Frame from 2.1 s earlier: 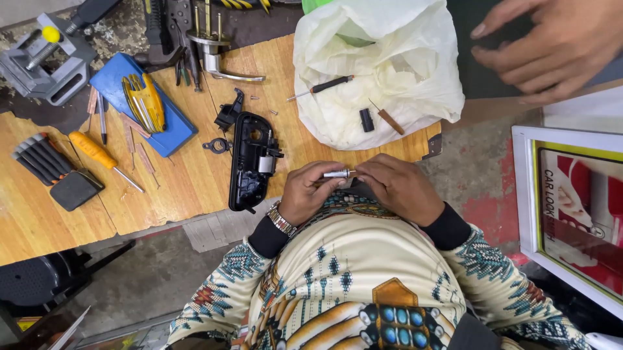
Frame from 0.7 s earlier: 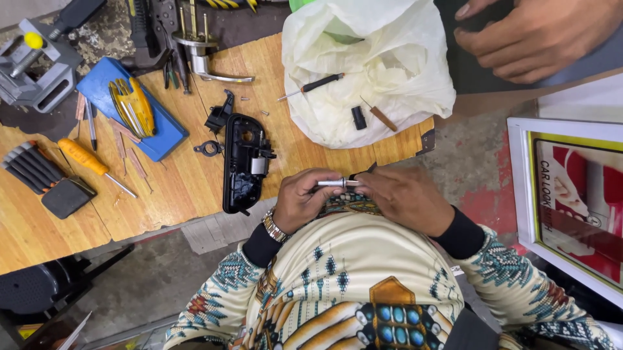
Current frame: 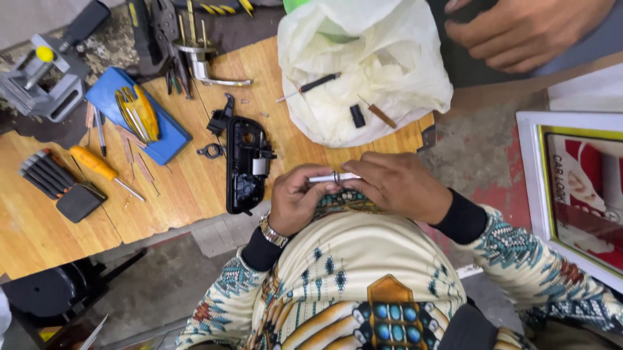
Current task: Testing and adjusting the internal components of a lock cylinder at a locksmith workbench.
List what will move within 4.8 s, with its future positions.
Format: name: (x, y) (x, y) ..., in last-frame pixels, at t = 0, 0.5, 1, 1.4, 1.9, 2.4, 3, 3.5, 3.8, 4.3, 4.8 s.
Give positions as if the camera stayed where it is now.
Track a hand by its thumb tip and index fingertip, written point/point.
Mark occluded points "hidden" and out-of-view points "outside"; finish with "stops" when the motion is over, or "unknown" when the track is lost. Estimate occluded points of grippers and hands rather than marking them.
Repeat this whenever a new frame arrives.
silver lock cylinder: (324, 178) (324, 184) (330, 193) (328, 194) (324, 188) (325, 187) (317, 165) (309, 159) (308, 161) (321, 168) (319, 171)
flat metal key blade: (349, 176) (352, 185) (356, 194) (351, 195) (346, 194) (350, 186) (344, 167) (342, 186) (341, 176) (354, 173) (351, 174)
left hand: (331, 183)/(328, 168) (332, 193)/(333, 177) (339, 200)/(339, 184) (337, 201)/(333, 186) (331, 198)/(333, 183) (335, 194)/(333, 179) (328, 171)/(324, 158) (317, 168)/(319, 152) (316, 170)/(318, 151) (334, 176)/(332, 160) (330, 177)/(330, 162)
right hand: (348, 181)/(346, 171) (367, 189)/(357, 184) (374, 193)/(381, 200) (360, 196)/(374, 205) (354, 198)/(360, 196) (366, 182)/(363, 201) (354, 163)/(352, 185) (359, 185)/(341, 181) (358, 184)/(348, 168) (370, 174)/(365, 167) (370, 175)/(362, 171)

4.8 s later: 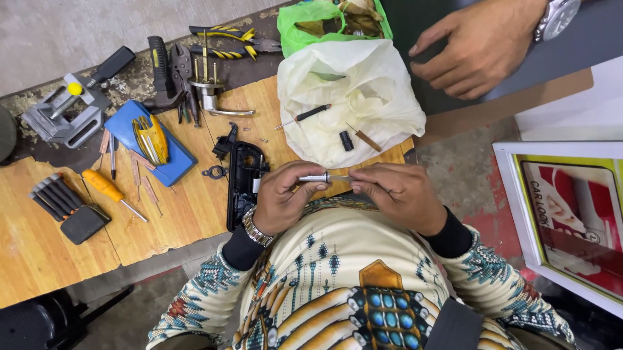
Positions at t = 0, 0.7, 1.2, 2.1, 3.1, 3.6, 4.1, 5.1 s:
right hand: (356, 178)/(350, 175) (359, 176)/(349, 176) (352, 181)/(353, 194) (350, 183)/(353, 194) (352, 183)/(356, 195) (352, 182)/(357, 193) (348, 182)/(349, 191) (341, 175)/(337, 181)

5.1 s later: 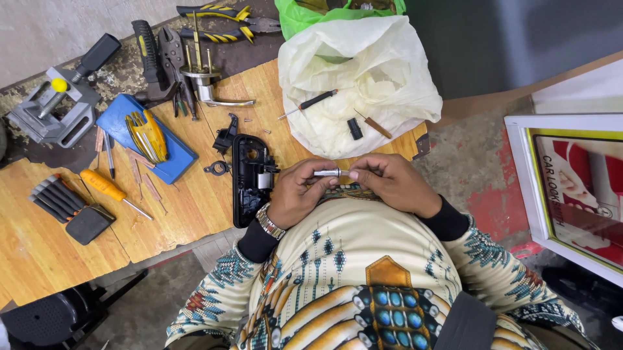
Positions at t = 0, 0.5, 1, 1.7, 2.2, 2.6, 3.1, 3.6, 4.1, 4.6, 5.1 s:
silver lock cylinder: (327, 172) (325, 172) (318, 164) (319, 166) (317, 166) (325, 165) (330, 159) (329, 152) (331, 152) (332, 150) (319, 147)
flat metal key blade: (346, 173) (346, 172) (348, 155) hidden hidden (341, 160) (345, 154) hidden hidden hidden (340, 143)
left hand: (333, 177)/(334, 163) (332, 178)/(333, 163) (323, 169)/(323, 154) (325, 172)/(323, 156) (327, 172)/(326, 162) (330, 167)/(333, 160) (321, 158)/(331, 155) (321, 151)/(334, 152) (323, 151)/(335, 156) (325, 151)/(337, 147) (313, 149)/(323, 148)
right hand: (352, 172)/(348, 177) (354, 171)/(351, 176) (358, 159)/(350, 158) (344, 171)/(343, 162) (336, 176)/(331, 154) (337, 170)/(332, 157) (338, 163)/(333, 150) (336, 154)/(333, 141) (338, 153)/(337, 141) (338, 153)/(337, 136) (357, 144)/(358, 137)

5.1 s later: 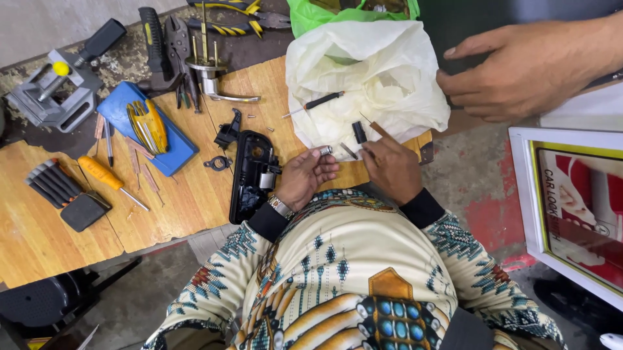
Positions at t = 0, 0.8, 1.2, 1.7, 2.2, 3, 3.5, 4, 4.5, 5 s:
pick with brown wooden handle: (378, 128) hidden hidden (354, 162) stops
right hand: (362, 151)/(363, 144) (365, 163)/(355, 155) (347, 161)/(338, 153) stops

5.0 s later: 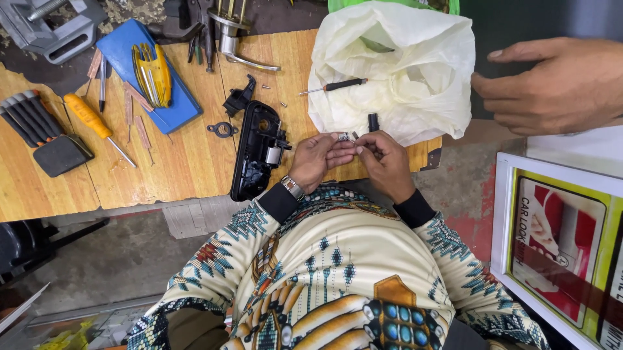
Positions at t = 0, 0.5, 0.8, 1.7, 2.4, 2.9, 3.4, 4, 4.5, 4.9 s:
pick with brown wooden handle: (371, 150) (378, 155) (381, 155) hidden (409, 140) stops
right hand: (360, 147)/(356, 142) (366, 156)/(363, 151) (372, 155)/(368, 151) (386, 137)/(383, 132) (360, 161)/(364, 156) (362, 163)/(364, 161) (362, 135)/(355, 132) (364, 135)/(363, 130) (356, 144)/(363, 143) (355, 139)/(363, 135)

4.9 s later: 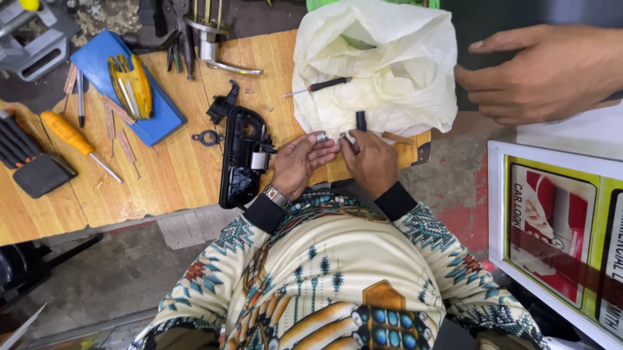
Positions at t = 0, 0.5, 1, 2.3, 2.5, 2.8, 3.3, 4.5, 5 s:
silver lock cylinder: (319, 137) (322, 137) (321, 137) (321, 138) (326, 137) (341, 112) (332, 107) (340, 109) (330, 112)
left hand: (314, 138)/(326, 132) (315, 138)/(326, 132) (315, 138)/(325, 132) (315, 139)/(326, 133) (320, 137)/(331, 132) (337, 109)/(344, 110) (329, 107)/(335, 107) (335, 116)/(336, 108) (344, 142)/(343, 138)
right hand: (343, 140)/(351, 135) (342, 138)/(347, 131) (343, 134)/(349, 130) (340, 140)/(340, 132) (341, 138)/(337, 130) (351, 116)/(350, 111) (348, 110)/(343, 107) (354, 147)/(358, 146) (355, 152)/(360, 149)

